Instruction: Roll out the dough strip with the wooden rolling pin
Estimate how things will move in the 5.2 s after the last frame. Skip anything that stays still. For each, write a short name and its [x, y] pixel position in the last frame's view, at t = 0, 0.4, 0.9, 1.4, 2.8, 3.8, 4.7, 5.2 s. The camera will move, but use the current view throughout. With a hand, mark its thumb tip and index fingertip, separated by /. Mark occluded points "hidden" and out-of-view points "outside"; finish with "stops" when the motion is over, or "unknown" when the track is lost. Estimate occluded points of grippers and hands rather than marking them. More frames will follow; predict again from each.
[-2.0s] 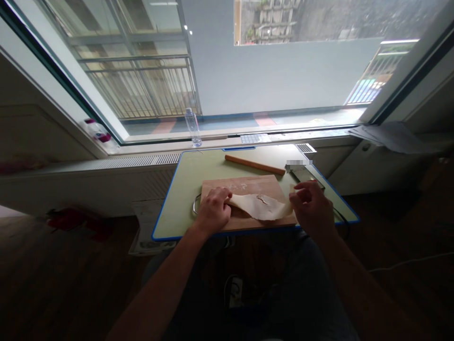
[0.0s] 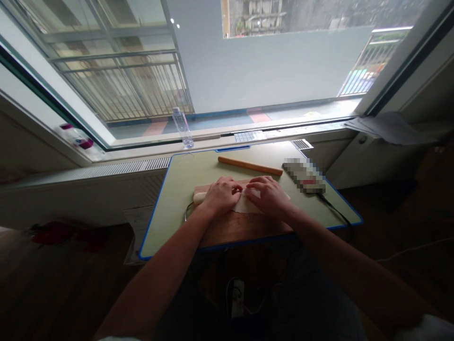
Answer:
wooden rolling pin: [250, 166] [250, 166] [250, 162] [247, 199] [249, 199] [256, 193] [251, 194] [252, 197]
left hand: [239, 192]/[243, 190] [239, 190]/[242, 192] [234, 189]/[237, 189] [240, 179]/[238, 173] [237, 183]/[238, 173] [250, 175]/[247, 166] [255, 179]/[258, 172] [259, 178]/[259, 171]
right hand: [246, 193]/[244, 190] [247, 191]/[244, 191] [256, 166]/[257, 164] [257, 209]/[259, 201] [256, 215]/[259, 196] [267, 195]/[269, 186] [254, 219]/[251, 198] [253, 215]/[255, 196]

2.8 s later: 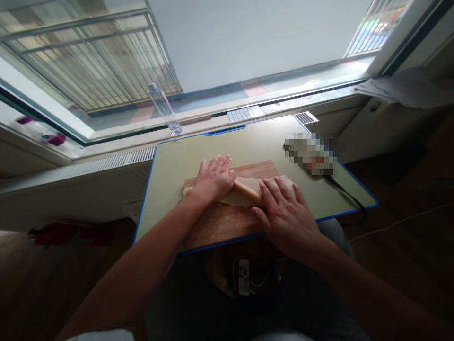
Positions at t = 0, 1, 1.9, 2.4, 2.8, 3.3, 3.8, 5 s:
wooden rolling pin: [246, 191] [254, 182] [247, 187] [250, 189] [253, 185] [250, 190] [252, 187] [246, 194]
left hand: [232, 170]/[234, 159] [247, 160]/[244, 149] [253, 164]/[257, 155] [258, 163]/[257, 154] [250, 161]/[247, 153] [246, 167]/[244, 156] [249, 165]/[245, 154] [228, 203]/[230, 193]
right hand: [256, 206]/[258, 183] [267, 182]/[270, 170] [253, 211]/[249, 187] [253, 206]/[255, 184] [265, 184]/[267, 168] [262, 194]/[262, 175] [262, 187]/[264, 171] [268, 192]/[262, 183]

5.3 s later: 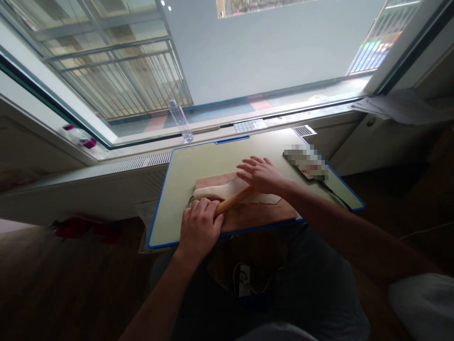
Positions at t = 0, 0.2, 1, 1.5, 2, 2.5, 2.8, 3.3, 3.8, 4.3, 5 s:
pale dough strip: [233, 190] [233, 190] [233, 190] [233, 190] [233, 190] [233, 190] [233, 190] [233, 190] [233, 190] [230, 196] [213, 201]
wooden rolling pin: [236, 199] [232, 198] [233, 197] [234, 197] [231, 197] [232, 197] [232, 197] [230, 199] [221, 185] [211, 170] [211, 170]
left hand: [220, 213]/[220, 205] [220, 212]/[219, 200] [230, 220]/[223, 200] [229, 223]/[225, 202] [225, 220]/[221, 199] [226, 222]/[222, 200] [229, 224]/[223, 202] [226, 223]/[220, 202] [210, 207]/[208, 201] [204, 193]/[201, 190] [205, 193]/[201, 189]
right hand: [238, 174]/[236, 168] [233, 170]/[234, 163] [226, 169]/[229, 161] [227, 169]/[225, 164] [221, 161]/[225, 156] [225, 167]/[223, 160] [223, 162]/[225, 156] [222, 161]/[225, 157] [253, 156]/[255, 157] [265, 189]/[272, 190] [233, 167]/[241, 166]

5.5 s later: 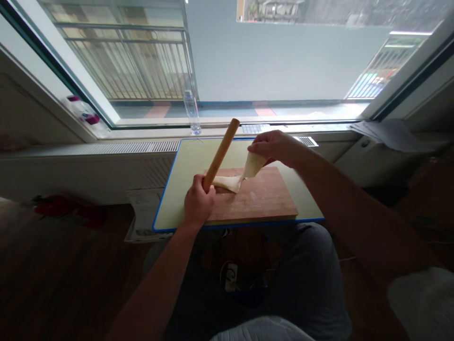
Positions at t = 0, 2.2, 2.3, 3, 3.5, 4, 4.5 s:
pale dough strip: [243, 177] [240, 168] [237, 172] [231, 174] [231, 172] [230, 176] [232, 188]
wooden rolling pin: [219, 158] [232, 156] [233, 161] [242, 173] [244, 172] [244, 177] [248, 195]
left hand: [211, 186]/[207, 178] [223, 178]/[218, 176] [221, 183]/[216, 182] [232, 192]/[226, 195] [232, 194]/[227, 197] [230, 198]/[227, 200] [229, 214]/[224, 219]
right hand: [244, 151]/[253, 151] [236, 160]/[235, 156] [239, 158]/[236, 153] [247, 167]/[246, 167] [240, 157]/[238, 157] [241, 170]/[236, 166] [245, 182]/[235, 180]

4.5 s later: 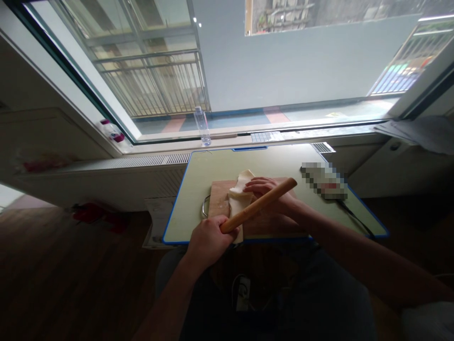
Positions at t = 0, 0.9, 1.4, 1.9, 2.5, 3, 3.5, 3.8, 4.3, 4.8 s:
wooden rolling pin: [255, 208] [238, 169] [236, 170] [244, 169] [246, 174] [240, 181] [237, 193] stops
left hand: [235, 229]/[231, 233] [231, 192]/[229, 187] [228, 194]/[226, 188] [228, 191]/[227, 190] [223, 198]/[229, 196] [215, 196]/[221, 193] [222, 198]/[222, 192] [221, 181]/[220, 182] [225, 180]/[225, 172] [228, 179]/[225, 172]
right hand: [253, 194]/[243, 192] [253, 193]/[252, 190] [250, 191]/[245, 191] [244, 187]/[240, 189] [240, 197]/[233, 193] [265, 173]/[266, 164] [251, 182]/[257, 188] [253, 178]/[252, 173] [249, 179]/[253, 170] [247, 179]/[253, 169]

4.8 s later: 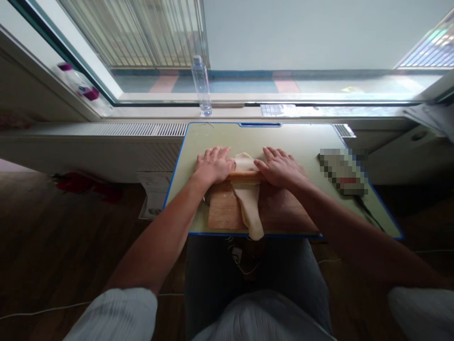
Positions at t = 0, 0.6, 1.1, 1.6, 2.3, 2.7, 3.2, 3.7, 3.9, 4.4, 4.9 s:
wooden rolling pin: [245, 176] [248, 190] [248, 190] [245, 177] [244, 172] [245, 179] [245, 177] [244, 176] [247, 182] [245, 176] [243, 172]
left hand: [233, 162]/[229, 152] [235, 170]/[232, 157] [237, 172]/[234, 158] [239, 155]/[232, 144] [236, 149]/[230, 139] [237, 160]/[232, 150] [238, 156]/[231, 145] [237, 154]/[231, 145] [236, 166]/[231, 155] [237, 154]/[232, 143] [237, 148]/[230, 140]
right hand: [257, 164]/[263, 152] [260, 174]/[266, 160] [261, 177]/[266, 162] [259, 160]/[266, 148] [257, 154]/[263, 144] [260, 166]/[267, 153] [257, 162]/[264, 152] [258, 161]/[264, 151] [263, 172]/[269, 158] [259, 160]/[266, 150] [257, 155]/[264, 147]

